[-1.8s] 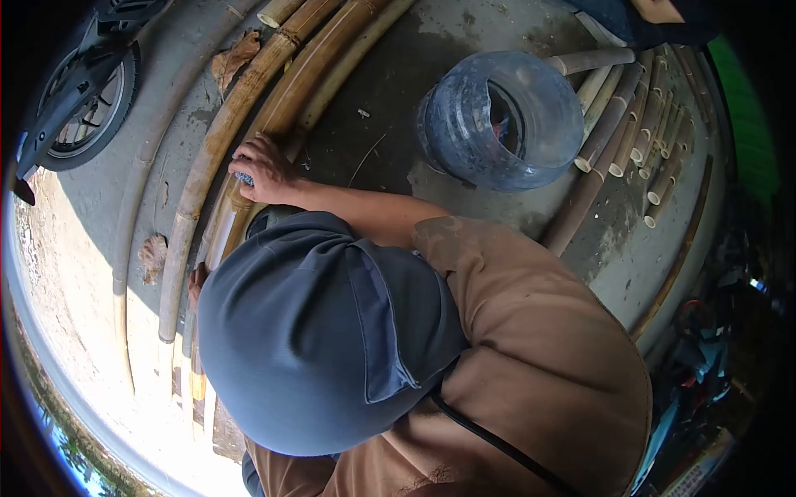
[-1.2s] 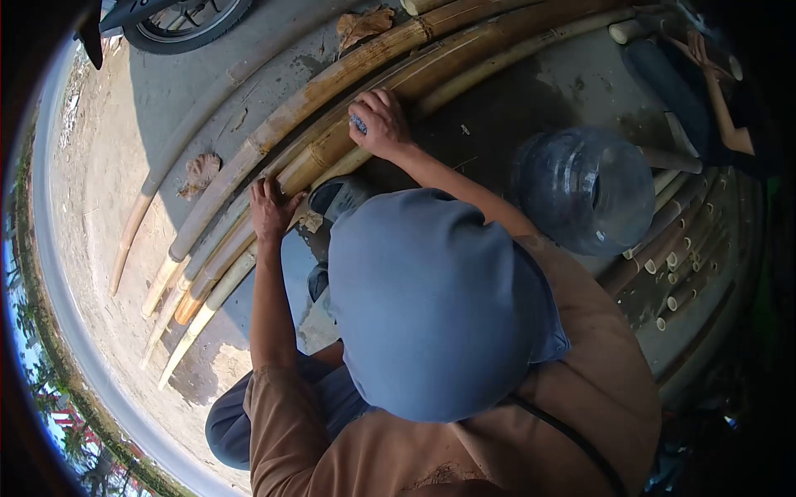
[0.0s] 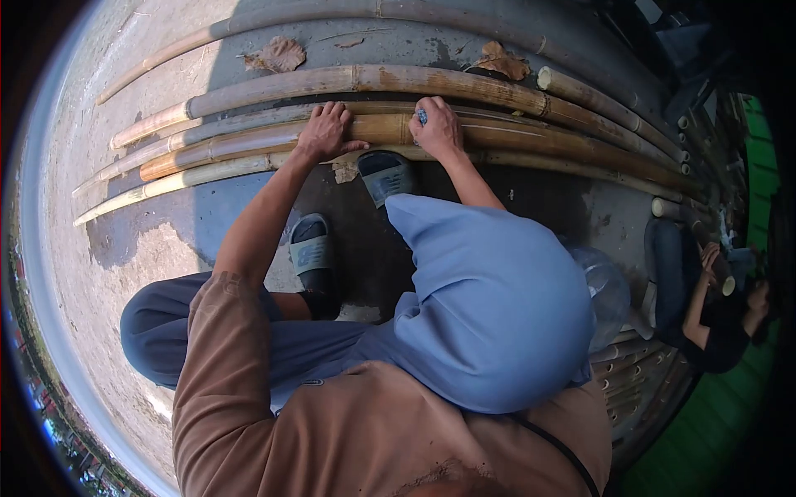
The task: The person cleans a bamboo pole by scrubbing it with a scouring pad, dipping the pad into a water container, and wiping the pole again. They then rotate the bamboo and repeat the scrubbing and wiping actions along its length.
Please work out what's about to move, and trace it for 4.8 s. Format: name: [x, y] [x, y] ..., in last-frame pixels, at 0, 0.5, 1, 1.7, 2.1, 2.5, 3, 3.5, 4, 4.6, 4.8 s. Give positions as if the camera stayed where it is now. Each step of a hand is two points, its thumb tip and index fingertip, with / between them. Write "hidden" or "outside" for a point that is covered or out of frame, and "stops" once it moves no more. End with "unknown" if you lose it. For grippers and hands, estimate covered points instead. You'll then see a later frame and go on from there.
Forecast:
small blue scouring pad: [423, 117] [463, 116] [563, 131] [503, 119] [535, 123] [409, 124] [519, 117] [554, 128] [461, 117] [443, 122] [551, 124]
right hand: [416, 116]/[421, 110] [456, 113]/[462, 108] [557, 130]/[565, 127] [496, 119]/[505, 115] [528, 123]/[538, 120] [405, 123]/[411, 115] [517, 116]/[525, 113] [551, 124]/[561, 122] [456, 117]/[464, 109] [436, 125]/[440, 112] [544, 123]/[553, 118]

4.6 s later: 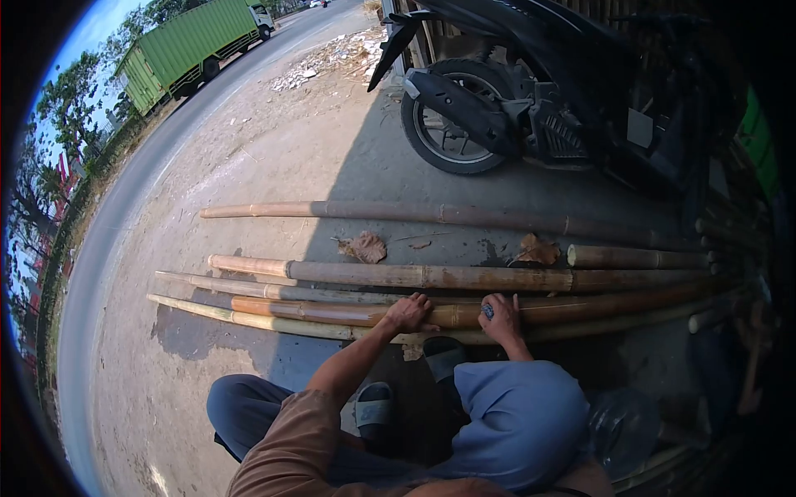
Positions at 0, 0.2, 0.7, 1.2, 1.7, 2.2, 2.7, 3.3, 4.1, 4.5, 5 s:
small blue scouring pad: [489, 312] [576, 295] [538, 300] [466, 313] [489, 303] [573, 299] [562, 300] [517, 294] [572, 290] [475, 299] [459, 309]
left hand: [438, 332]/[426, 308] [438, 330]/[425, 308] [438, 330]/[425, 306] [440, 330]/[426, 307] [440, 325]/[424, 306] [451, 330]/[439, 301] [443, 327]/[444, 301] [444, 325]/[440, 303] [450, 326]/[438, 298] [447, 329]/[441, 301] [446, 331]/[442, 304]
right hand: [483, 314]/[486, 304] [570, 296]/[576, 290] [534, 299]/[539, 292] [464, 314]/[467, 306] [485, 305]/[490, 297] [569, 298]/[576, 292] [560, 299]/[563, 292] [513, 293]/[517, 286] [564, 290]/[570, 285] [472, 300]/[474, 292] [457, 311]/[459, 303]

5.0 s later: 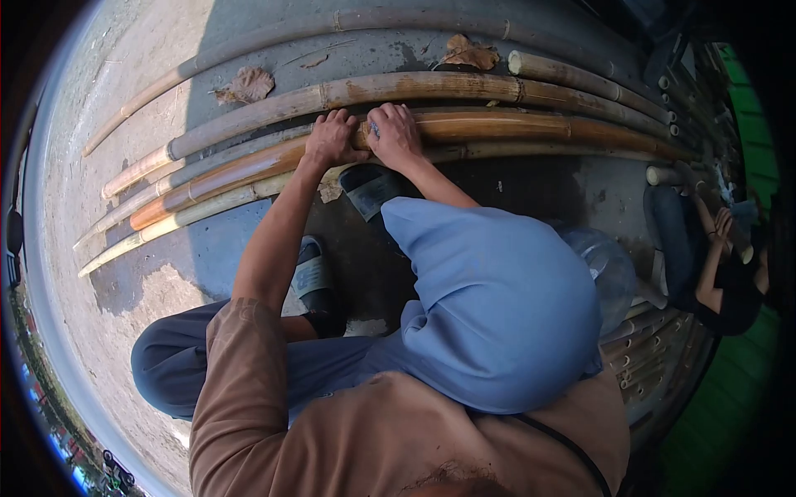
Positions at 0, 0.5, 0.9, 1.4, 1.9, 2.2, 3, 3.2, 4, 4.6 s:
small blue scouring pad: [374, 128] [494, 107] [454, 110] [371, 137] [445, 116] [449, 121] [523, 118] [462, 117] [374, 139] [426, 124]
right hand: [372, 130]/[374, 120] [489, 107]/[496, 103] [449, 110]/[454, 100] [370, 139]/[371, 128] [440, 117]/[444, 110] [442, 122]/[443, 112] [516, 113]/[519, 106] [455, 112]/[457, 106] [368, 137]/[369, 127] [418, 121]/[422, 116]

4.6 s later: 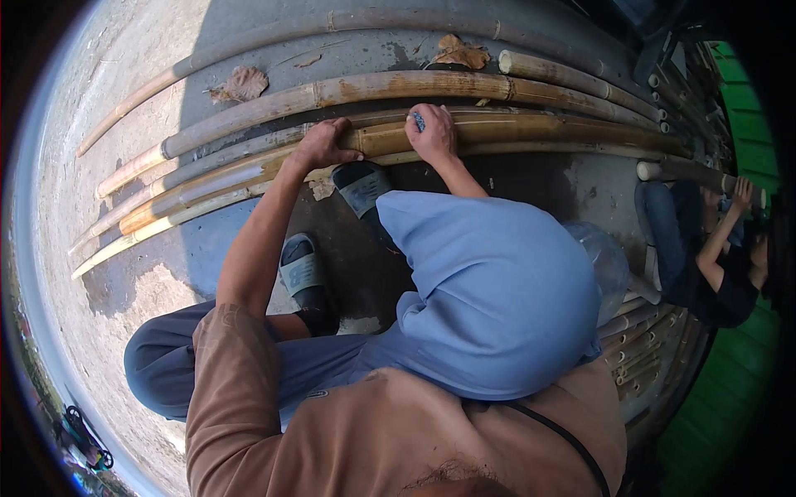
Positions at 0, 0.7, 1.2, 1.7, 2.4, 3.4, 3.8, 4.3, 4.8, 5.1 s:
thick golden-brown bamboo pole: [420, 133] [423, 131] [424, 131] [420, 129] [420, 127] [422, 123] [418, 124] [404, 130] [397, 132] [392, 135]
small blue scouring pad: [418, 121] [382, 136] [506, 119] [512, 118] [521, 116] [371, 144] [536, 115] [441, 122] [356, 135] [492, 107]
left hand: [359, 160]/[348, 129] [356, 165]/[351, 125] [357, 160]/[349, 126] [357, 156]/[348, 125] [350, 154]/[344, 124] [353, 153]/[347, 125] [310, 159]/[306, 134] [325, 170]/[302, 134] [343, 156]/[312, 131] [345, 161]/[310, 137]
right hand: [410, 117]/[414, 112] [377, 134]/[379, 125] [501, 116]/[507, 112] [506, 113]/[511, 110] [514, 111]/[519, 108] [365, 140]/[366, 129] [529, 108]/[534, 105] [436, 119]/[442, 115] [351, 135]/[353, 127] [487, 104]/[491, 103]

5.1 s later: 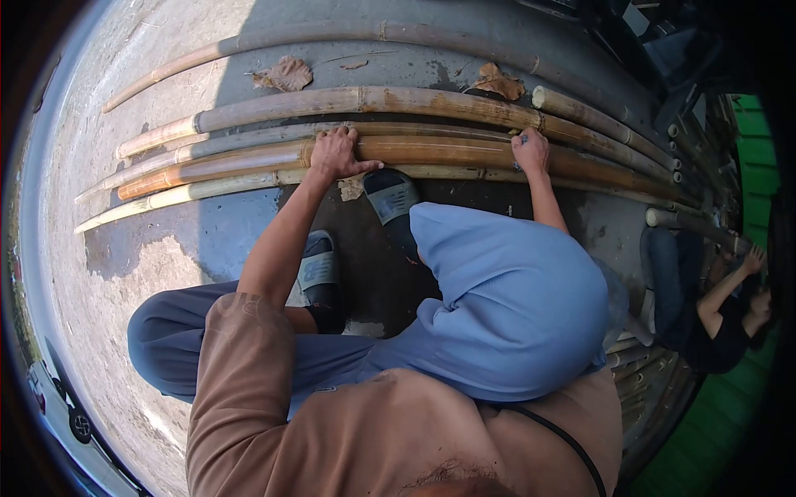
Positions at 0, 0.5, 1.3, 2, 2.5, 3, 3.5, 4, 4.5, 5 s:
small blue scouring pad: [522, 139] [499, 133] [534, 143] [521, 142] [514, 156] [476, 140] [413, 136] [411, 134] [499, 140] [486, 140]
left hand: [381, 167]/[350, 139] [374, 176]/[350, 137] [369, 167]/[349, 147] [377, 176]/[357, 135] stops
right hand: [518, 135]/[522, 135] [493, 132]/[495, 131] [528, 138]/[528, 137] [514, 137]/[517, 135] [511, 151]/[512, 143] [470, 135]/[471, 128] [408, 137]/[410, 129] [405, 135]/[409, 129] [486, 145]/[495, 130] [421, 159]/[422, 135]

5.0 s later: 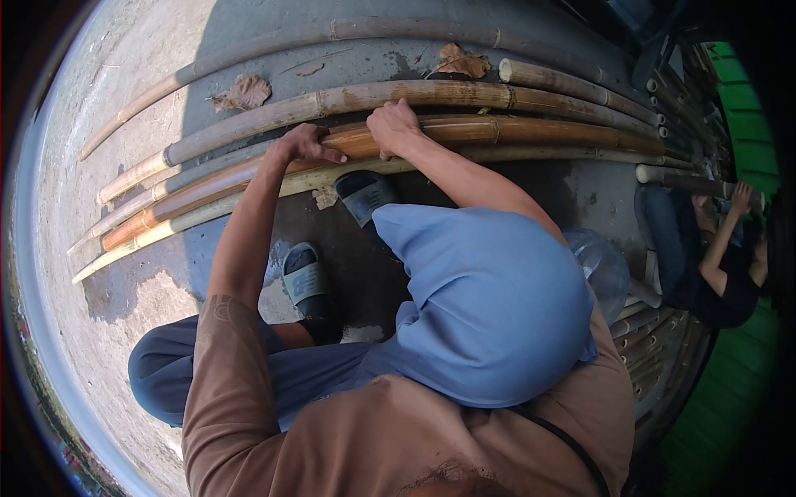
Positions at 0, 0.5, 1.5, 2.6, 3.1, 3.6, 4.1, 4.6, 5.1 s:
thick golden-brown bamboo pole: [408, 134] [406, 134] [394, 154] [392, 151] [394, 150] [388, 150] [389, 152] [394, 152] [403, 150]
small blue scouring pad: [453, 124] [439, 126] [342, 155] [423, 125] [484, 126] [467, 119] [407, 134] [377, 149] [352, 159]
left hand: [342, 165]/[326, 144] [333, 170]/[328, 136] [339, 187]/[329, 152] [327, 184]/[332, 152] [323, 177]/[327, 144] [330, 180]/[333, 147] [325, 176]/[326, 146] [333, 183]/[335, 151] [339, 192]/[340, 144]
right hand: [388, 155]/[385, 131] [429, 125]/[430, 113] [336, 155]/[339, 150] [417, 126]/[418, 121] [471, 123]/[471, 116] [458, 116]/[458, 112] [401, 135]/[400, 127] [376, 147]/[375, 141] [347, 159]/[344, 151]

